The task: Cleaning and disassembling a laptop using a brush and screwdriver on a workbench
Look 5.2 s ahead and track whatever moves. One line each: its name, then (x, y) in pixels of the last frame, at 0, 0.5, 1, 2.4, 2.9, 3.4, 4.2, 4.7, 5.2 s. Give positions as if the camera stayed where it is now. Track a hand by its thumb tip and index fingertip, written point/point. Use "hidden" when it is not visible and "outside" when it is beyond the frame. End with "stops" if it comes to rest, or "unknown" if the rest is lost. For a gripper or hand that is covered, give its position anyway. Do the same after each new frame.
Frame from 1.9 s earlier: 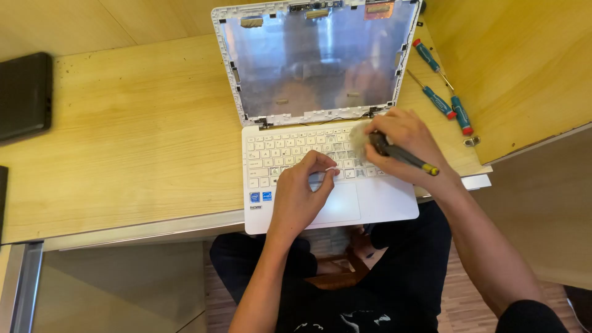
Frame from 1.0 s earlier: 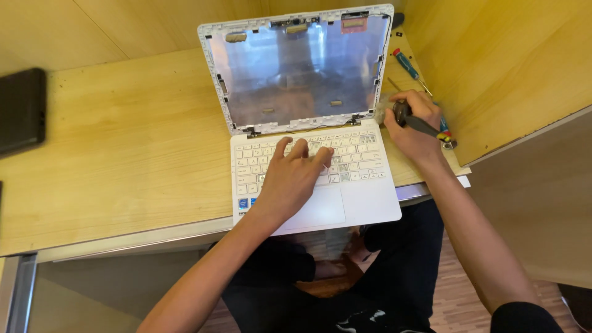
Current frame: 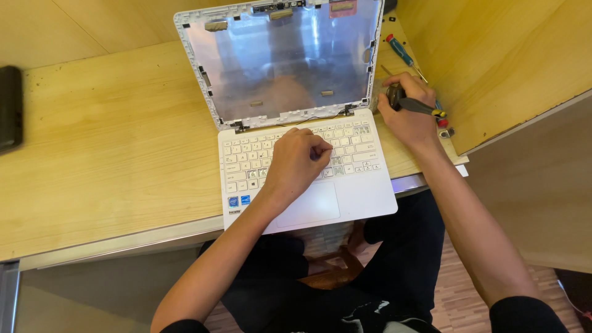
black-handled brush with yellow tip: (407, 103) (406, 107) (407, 106) (404, 110) (408, 109) (408, 110) (416, 114) (323, 118) (337, 118)
left hand: (328, 153)/(328, 150) (339, 166)/(328, 154) (327, 164)/(328, 148) (347, 183)/(329, 154) (310, 170)/(310, 146) (286, 169)/(284, 158) (270, 169)/(264, 170) (223, 163)/(216, 163) (223, 161)/(216, 163)
right hand: (385, 95)/(385, 85) (385, 97)/(386, 86) (385, 98)/(385, 88) (383, 99)/(385, 89) (385, 102)/(388, 91) (387, 102)/(388, 91) (387, 94)/(395, 78) (294, 134)/(289, 131) (297, 133)/(293, 124)

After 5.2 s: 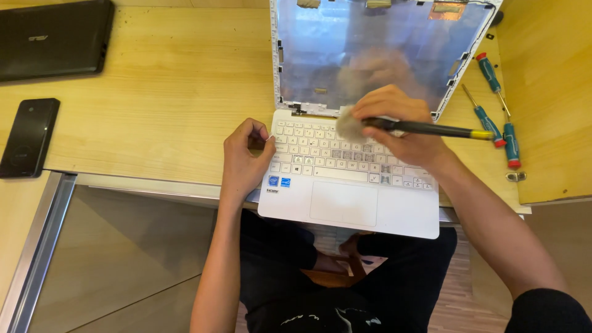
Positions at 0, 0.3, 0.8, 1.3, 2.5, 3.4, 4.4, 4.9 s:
black-handled brush with yellow tip: (405, 127) (396, 132) (374, 150) (384, 138) (387, 136) (383, 130) (383, 123) (387, 121)
left hand: (273, 140)/(266, 140) (274, 142)/(270, 141) (274, 141)/(270, 141) (275, 142)/(270, 142) (333, 151)/(331, 149) (340, 169)/(337, 158) (359, 186)/(358, 155) (355, 187)/(352, 153)
right hand: (358, 131)/(356, 121) (352, 137)/(353, 136) (340, 150)/(336, 143) (349, 145)/(347, 143) (379, 118)/(381, 125) (374, 117)/(379, 122) (371, 112)/(379, 120) (375, 112)/(380, 116)

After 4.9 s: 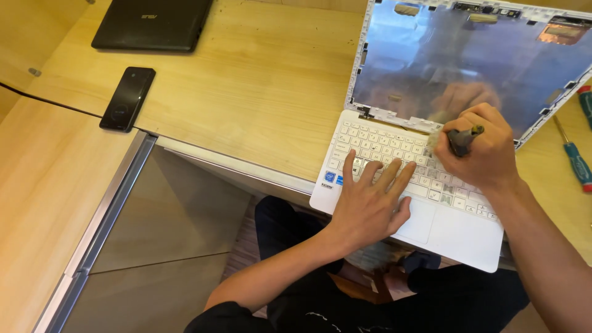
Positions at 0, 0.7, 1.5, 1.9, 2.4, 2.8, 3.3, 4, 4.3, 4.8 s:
black-handled brush with yellow tip: (458, 139) (465, 136) (464, 136) (468, 140) (412, 163) (417, 172) (401, 164) (391, 172) (401, 177) (394, 173)
left hand: (411, 198)/(414, 163) (412, 198)/(413, 159) (379, 167)/(385, 158) (388, 160)/(385, 159) (346, 120)/(340, 117) (354, 130)/(350, 125) (357, 130)/(351, 129) stops
right hand: (446, 127)/(451, 132) (452, 125)/(457, 130) (448, 127)/(454, 136) (451, 126)/(456, 132) (380, 157)/(379, 151) (388, 161)/(389, 159) (408, 143)/(390, 142) (403, 151)/(382, 154) (391, 180)/(379, 165) (411, 156)/(384, 152)

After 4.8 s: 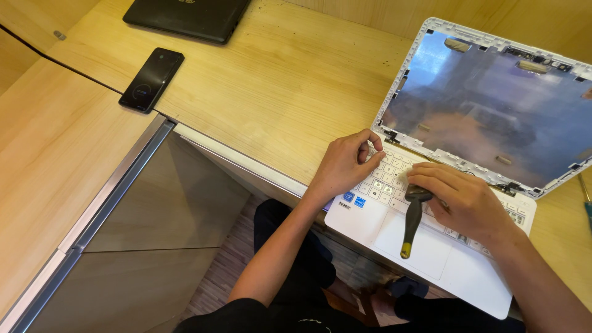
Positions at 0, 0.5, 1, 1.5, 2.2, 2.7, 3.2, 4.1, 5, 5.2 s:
black-handled brush with yellow tip: (415, 203) (406, 191) (406, 214) (419, 209) (453, 195) (461, 195) (454, 191) (450, 196) (456, 198) (458, 190)
right hand: (434, 189)/(409, 180) (422, 186)/(414, 180) (415, 195)/(406, 197) (429, 193)/(416, 191) (426, 191)/(442, 192) (430, 184)/(431, 176) (427, 190)/(419, 184) (425, 189)/(423, 182) (423, 195)/(418, 177) (427, 183)/(425, 172)

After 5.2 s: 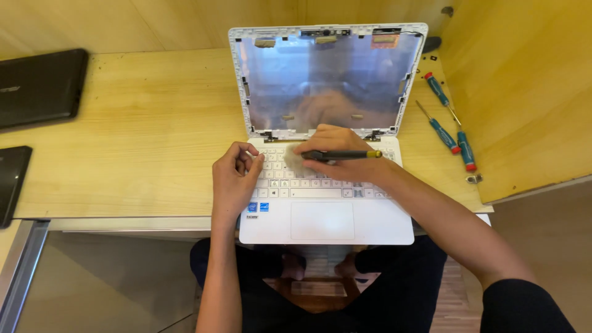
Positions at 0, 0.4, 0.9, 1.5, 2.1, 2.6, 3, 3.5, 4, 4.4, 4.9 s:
black-handled brush with yellow tip: (327, 155) (327, 158) (338, 138) (333, 142) (333, 141) (331, 143) (329, 144) (328, 144) (318, 170) (317, 172) (323, 173)
left hand: (261, 158)/(257, 157) (262, 158)/(257, 157) (294, 173)/(295, 170) (317, 196)/(302, 178) (291, 192)/(298, 180) (287, 182)/(289, 170) (288, 178)/(283, 172) (288, 181)/(286, 177) (254, 165)/(247, 164) stops
right hand: (302, 162)/(297, 153) (299, 172)/(296, 165) (311, 136)/(309, 126) (307, 140)/(306, 131) (304, 139)/(305, 131) (304, 142)/(303, 135) (305, 143)/(304, 136) (304, 144)/(302, 136) (303, 170)/(290, 166) (294, 180)/(280, 170) (298, 186)/(287, 179)

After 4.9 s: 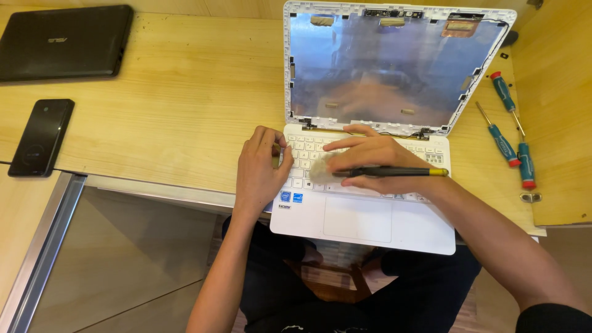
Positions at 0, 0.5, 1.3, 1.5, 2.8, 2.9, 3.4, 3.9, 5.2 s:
black-handled brush with yellow tip: (368, 171) (363, 159) (366, 159) (368, 153) (368, 156) (370, 161) (371, 152) (368, 158) (362, 173)
right hand: (339, 182)/(328, 173) (339, 165)/(327, 145) (344, 168)/(329, 151) (346, 161)/(334, 144) (344, 160)/(340, 153) (344, 167)/(343, 160) (349, 152)/(349, 145) (345, 159)/(345, 151) (341, 174)/(340, 164)

